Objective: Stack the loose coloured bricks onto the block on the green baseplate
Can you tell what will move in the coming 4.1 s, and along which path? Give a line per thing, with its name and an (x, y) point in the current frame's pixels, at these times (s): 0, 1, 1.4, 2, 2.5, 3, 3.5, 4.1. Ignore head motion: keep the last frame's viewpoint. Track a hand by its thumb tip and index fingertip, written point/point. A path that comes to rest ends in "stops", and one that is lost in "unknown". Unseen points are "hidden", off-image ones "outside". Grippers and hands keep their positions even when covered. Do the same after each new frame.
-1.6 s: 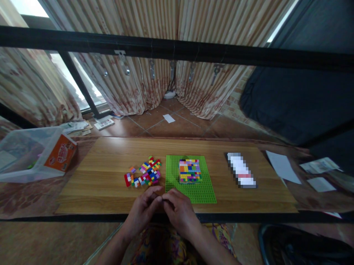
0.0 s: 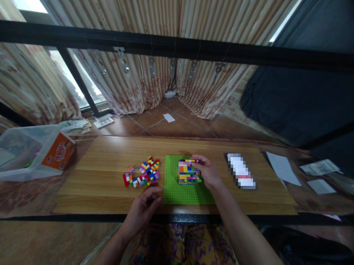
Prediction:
long red brick: (126, 180) (124, 182) (122, 181) (167, 188) (171, 194) (182, 211) (169, 197) (169, 196)
small white brick: hidden hidden hidden hidden hidden (180, 204) (199, 164) (196, 161)
left hand: (161, 199)/(163, 192) (128, 187)/(126, 178) (122, 185)/(124, 178) (168, 198)/(169, 189) (176, 198)/(176, 200) (180, 205)/(178, 209) (168, 192)/(165, 198) (168, 192)/(165, 198)
right hand: (192, 163)/(192, 158) (188, 178)/(188, 173) (192, 182)/(190, 178) (169, 196)/(168, 194) (179, 198)/(175, 198) (180, 206)/(179, 211) (201, 165)/(198, 164) (195, 162)/(195, 161)

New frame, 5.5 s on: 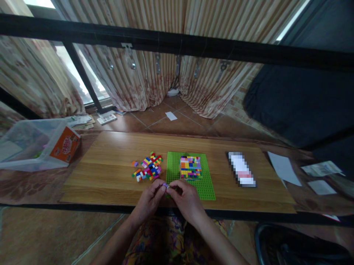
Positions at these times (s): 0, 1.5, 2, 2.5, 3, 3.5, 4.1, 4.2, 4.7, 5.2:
long red brick: (165, 189) (170, 194) stops
small pink brick: (166, 187) (197, 160) (201, 158) (197, 157) (199, 158) hidden hidden hidden hidden hidden
small lilac brick: hidden hidden hidden hidden hidden (167, 190) (201, 165) (201, 161) (197, 160) (199, 158)
left hand: (166, 187)/(166, 193) (168, 190)/(168, 196) (168, 190)/(169, 196) (169, 189)/(168, 195) (168, 190)/(169, 195) (170, 194)/(168, 198) (169, 194)/(171, 196) (169, 193)/(171, 196) (169, 194)/(173, 197) (170, 193)/(174, 196)
right hand: (168, 188)/(168, 189) (198, 160)/(197, 160) (201, 157)/(201, 157) (196, 157)/(197, 157) (200, 158)/(198, 157) (168, 191)/(165, 193) (201, 166)/(198, 165) (203, 162)/(200, 163) (197, 159)/(198, 159) (197, 161)/(198, 157)

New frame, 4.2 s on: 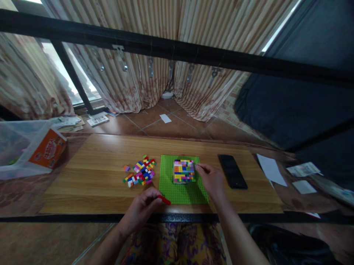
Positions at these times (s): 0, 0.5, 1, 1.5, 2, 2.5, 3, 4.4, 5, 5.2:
long red brick: (165, 200) (165, 200) (166, 199) (166, 199) (171, 188) (183, 173) (186, 164) stops
left hand: (162, 199)/(165, 202) (163, 200)/(166, 203) (163, 199)/(168, 202) (163, 199)/(165, 201) (168, 187)/(167, 188) (177, 175)/(178, 169) (181, 163)/(181, 157) (136, 170)/(140, 164) (151, 164)/(156, 163) (151, 164)/(156, 164)
right hand: (196, 166)/(194, 167) (191, 163)/(192, 163) (190, 165)/(192, 161) (190, 165)/(190, 162) (197, 173)/(194, 170) (191, 175)/(187, 173) (190, 165)/(189, 164) (203, 176)/(202, 172) (207, 191)/(205, 188) (208, 191)/(206, 189)

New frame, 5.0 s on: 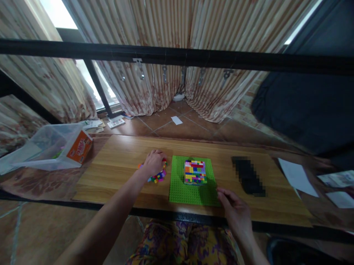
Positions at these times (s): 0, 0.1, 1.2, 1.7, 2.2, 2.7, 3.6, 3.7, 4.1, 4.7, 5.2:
red, green and yellow brick cluster: (164, 162) (164, 162) (164, 162) (180, 185) (180, 188) (179, 188) (164, 184) stops
small orange brick: hidden hidden hidden hidden hidden (185, 191) (191, 165) (190, 164) (191, 164) (192, 164) hidden
left hand: (163, 163)/(168, 162) (163, 163)/(167, 163) (166, 164)/(166, 164) (181, 189)/(176, 182) (186, 193)/(180, 186) (185, 193)/(181, 188) (171, 187)/(167, 182) (170, 187)/(167, 182) (171, 187)/(167, 183) (169, 186)/(167, 181) (168, 186)/(168, 180)
right hand: (219, 193)/(217, 190) (220, 193)/(218, 191) (217, 194)/(215, 192) (191, 195)/(189, 191) (189, 191)/(187, 193) (186, 191)/(185, 194) (193, 165)/(193, 165) (191, 165)/(191, 165) (191, 165)/(193, 164) (192, 166)/(192, 164) (173, 186)/(170, 185)

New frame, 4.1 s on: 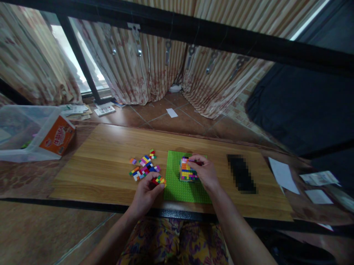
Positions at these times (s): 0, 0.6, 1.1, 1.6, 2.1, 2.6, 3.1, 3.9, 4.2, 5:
small orange brick: hidden hidden hidden (164, 184) (189, 165) (185, 162) (187, 161) hidden hidden hidden
small orange brick: hidden hidden hidden hidden hidden hidden hidden hidden (163, 183) (183, 162)
right hand: (188, 162)/(189, 161) (189, 163)/(189, 161) (168, 184)/(165, 182) (165, 185)/(164, 187) (190, 167)/(187, 166) (186, 162)/(185, 162) (184, 161)/(186, 160) (165, 183)/(163, 184) (164, 184)/(163, 188) (185, 162)/(184, 163)

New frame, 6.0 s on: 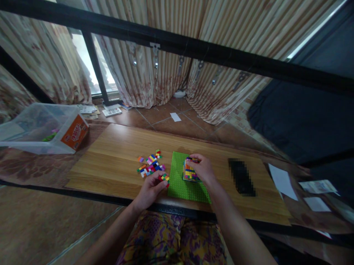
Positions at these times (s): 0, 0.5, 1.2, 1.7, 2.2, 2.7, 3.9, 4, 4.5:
red, green and yellow brick cluster: (164, 178) (165, 179) (198, 213) (201, 209) (174, 183) stops
small green brick: hidden hidden hidden (212, 209) (209, 166) (204, 165) (203, 161) (204, 162) (205, 165)
left hand: (169, 182)/(168, 180) (171, 182)/(168, 179) (209, 224)/(203, 211) (209, 215)/(203, 209) (179, 186)/(177, 185) stops
right hand: (187, 162)/(188, 158) (206, 170)/(202, 167) (204, 223)/(200, 219) (215, 211)/(208, 208) (210, 168)/(206, 168) (205, 166)/(204, 166) (204, 163)/(203, 163) (203, 163)/(204, 163) (208, 164)/(204, 166)

